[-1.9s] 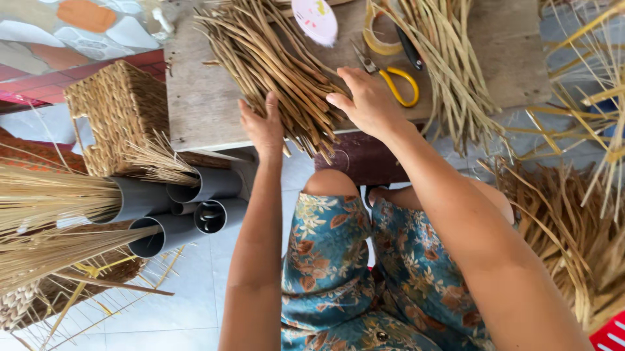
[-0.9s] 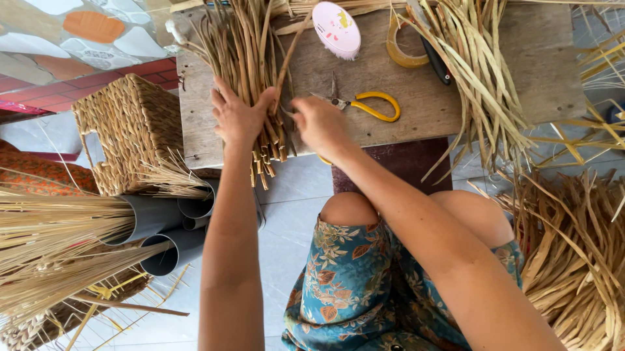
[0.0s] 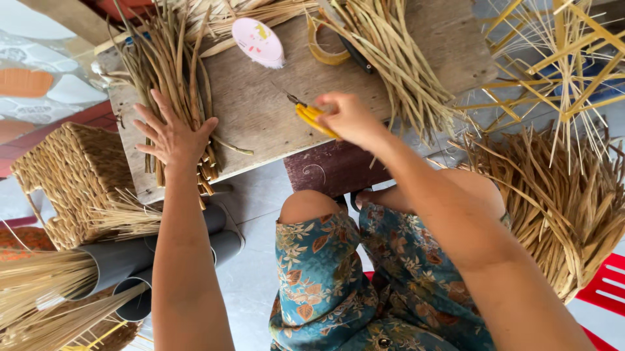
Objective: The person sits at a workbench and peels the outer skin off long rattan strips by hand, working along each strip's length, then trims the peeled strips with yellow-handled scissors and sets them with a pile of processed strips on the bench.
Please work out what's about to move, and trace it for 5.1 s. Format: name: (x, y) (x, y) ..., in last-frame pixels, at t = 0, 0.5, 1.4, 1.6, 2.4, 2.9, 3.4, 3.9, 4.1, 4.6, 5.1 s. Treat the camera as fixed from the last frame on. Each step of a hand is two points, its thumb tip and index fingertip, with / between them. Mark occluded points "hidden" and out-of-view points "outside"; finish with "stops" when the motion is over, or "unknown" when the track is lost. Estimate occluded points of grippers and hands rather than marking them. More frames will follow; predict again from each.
yellow-handled scissors: (303, 107) (436, 57) (380, 71) (397, 53) (383, 40) (437, 25) (465, 58) (468, 60) (424, 109) (398, 135) (399, 137)
bundle of pale green strips: (398, 57) (398, 57) (352, 54) (292, 47) (258, 123) (271, 117) stops
single pale rattan strip: hidden hidden hidden hidden hidden (343, 13) (393, 130) (400, 156) (384, 127) (381, 135) (382, 138)
left hand: (219, 121)/(148, 82) (379, 87)/(371, 97) (365, 80)/(363, 77) (288, 90)/(278, 75) (308, 95)/(297, 82) (326, 61)/(315, 53) (396, 116)/(391, 101) (392, 116)/(389, 107) (369, 101)/(367, 94) stops
right hand: (317, 119)/(315, 96) (417, 62)/(440, 29) (363, 105)/(366, 69) (378, 94)/(385, 55) (368, 74)/(376, 49) (393, 56)/(410, 12) (402, 89)/(429, 41) (409, 99)/(432, 48) (385, 150)/(406, 77) (362, 171)/(386, 104) (366, 169)/(380, 116)

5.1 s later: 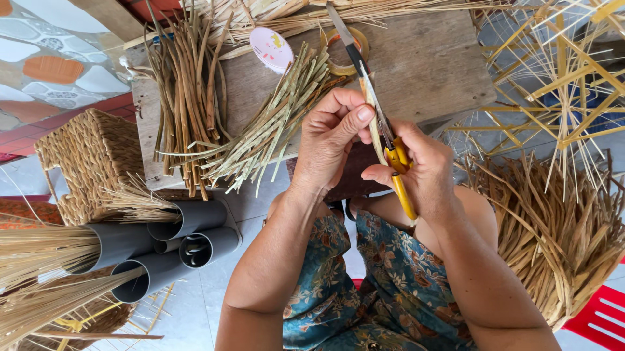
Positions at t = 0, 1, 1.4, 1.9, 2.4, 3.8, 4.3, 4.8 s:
yellow-handled scissors: (389, 142) (408, 125) (395, 143) (392, 144) (390, 146) (454, 115) (480, 104) (503, 102)
single pale rattan strip: (378, 146) (395, 181) (374, 157) (373, 160) (371, 165) (349, 131) (395, 134) (381, 93)
left hand: (366, 111)/(365, 106) (368, 120)/(375, 105) (368, 115)/(366, 107) (369, 115)/(364, 108) (368, 113)/(366, 112) (367, 113)/(368, 105) (389, 133)/(387, 119) (403, 125)/(408, 107)
right hand: (361, 174)/(379, 125) (385, 158)/(384, 123) (372, 170)/(379, 126) (371, 168)/(374, 135) (374, 164)/(381, 149) (411, 124)/(436, 98) (432, 118)/(454, 100) (449, 109)/(476, 95)

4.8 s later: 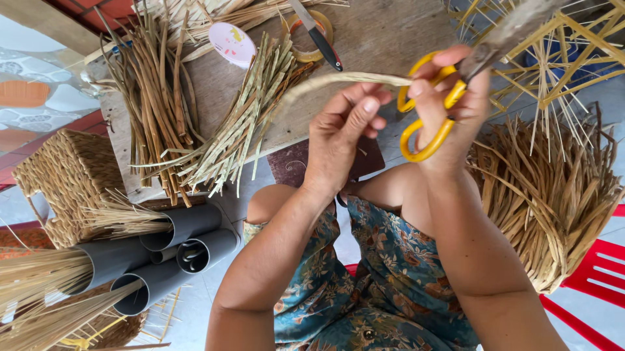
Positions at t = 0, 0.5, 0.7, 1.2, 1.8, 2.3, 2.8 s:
yellow-handled scissors: (470, 70) (370, 107) (364, 108) (360, 111) (360, 114) stops
single pale rattan strip: (347, 77) (208, 64) (223, 51) (233, 51) (229, 52) (225, 55) (222, 55)
left hand: (373, 107)/(378, 88) (313, 90)/(313, 84) (310, 91)/(311, 93) (304, 91)/(307, 86) (303, 85)/(309, 80) stops
right hand: (417, 85)/(442, 66) (350, 146)/(371, 92) (345, 147)/(364, 95) (342, 148)/(360, 99) (340, 151)/(359, 104) (343, 157)/(361, 107) (343, 158)/(360, 110)

